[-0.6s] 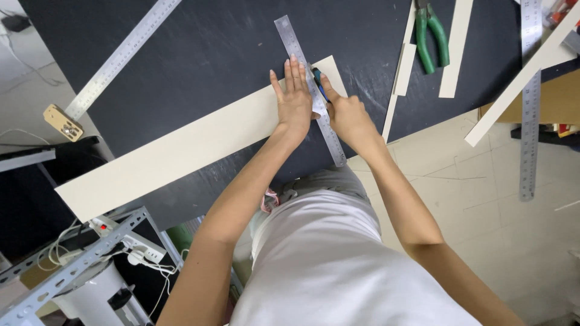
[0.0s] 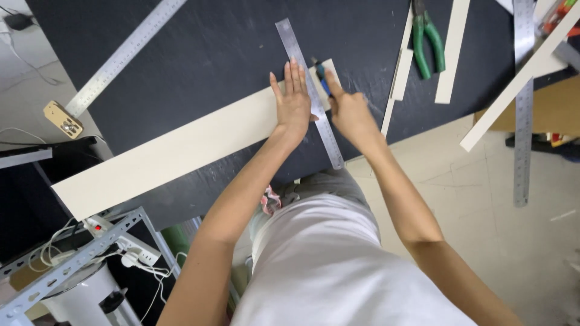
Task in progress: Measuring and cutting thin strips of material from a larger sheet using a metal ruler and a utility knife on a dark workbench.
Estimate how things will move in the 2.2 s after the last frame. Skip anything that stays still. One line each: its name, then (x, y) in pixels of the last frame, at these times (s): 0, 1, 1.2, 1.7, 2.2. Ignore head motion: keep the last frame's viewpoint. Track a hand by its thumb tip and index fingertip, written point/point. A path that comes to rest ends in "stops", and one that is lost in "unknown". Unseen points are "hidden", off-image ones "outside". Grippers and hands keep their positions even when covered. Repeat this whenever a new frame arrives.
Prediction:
blue utility knife: (324, 81) (316, 87) (319, 99) (332, 108) (328, 106)
short metal ruler: (310, 93) (310, 94) (309, 93) (310, 94) (307, 81)
left hand: (315, 118)/(301, 67) (316, 120)/(300, 70) (316, 119)/(301, 70) (315, 118)/(299, 68) (138, 155)/(103, 152)
right hand: (334, 100)/(327, 69) (324, 110)/(317, 82) (327, 123)/(319, 94) (342, 124)/(333, 100) (321, 137)/(341, 121)

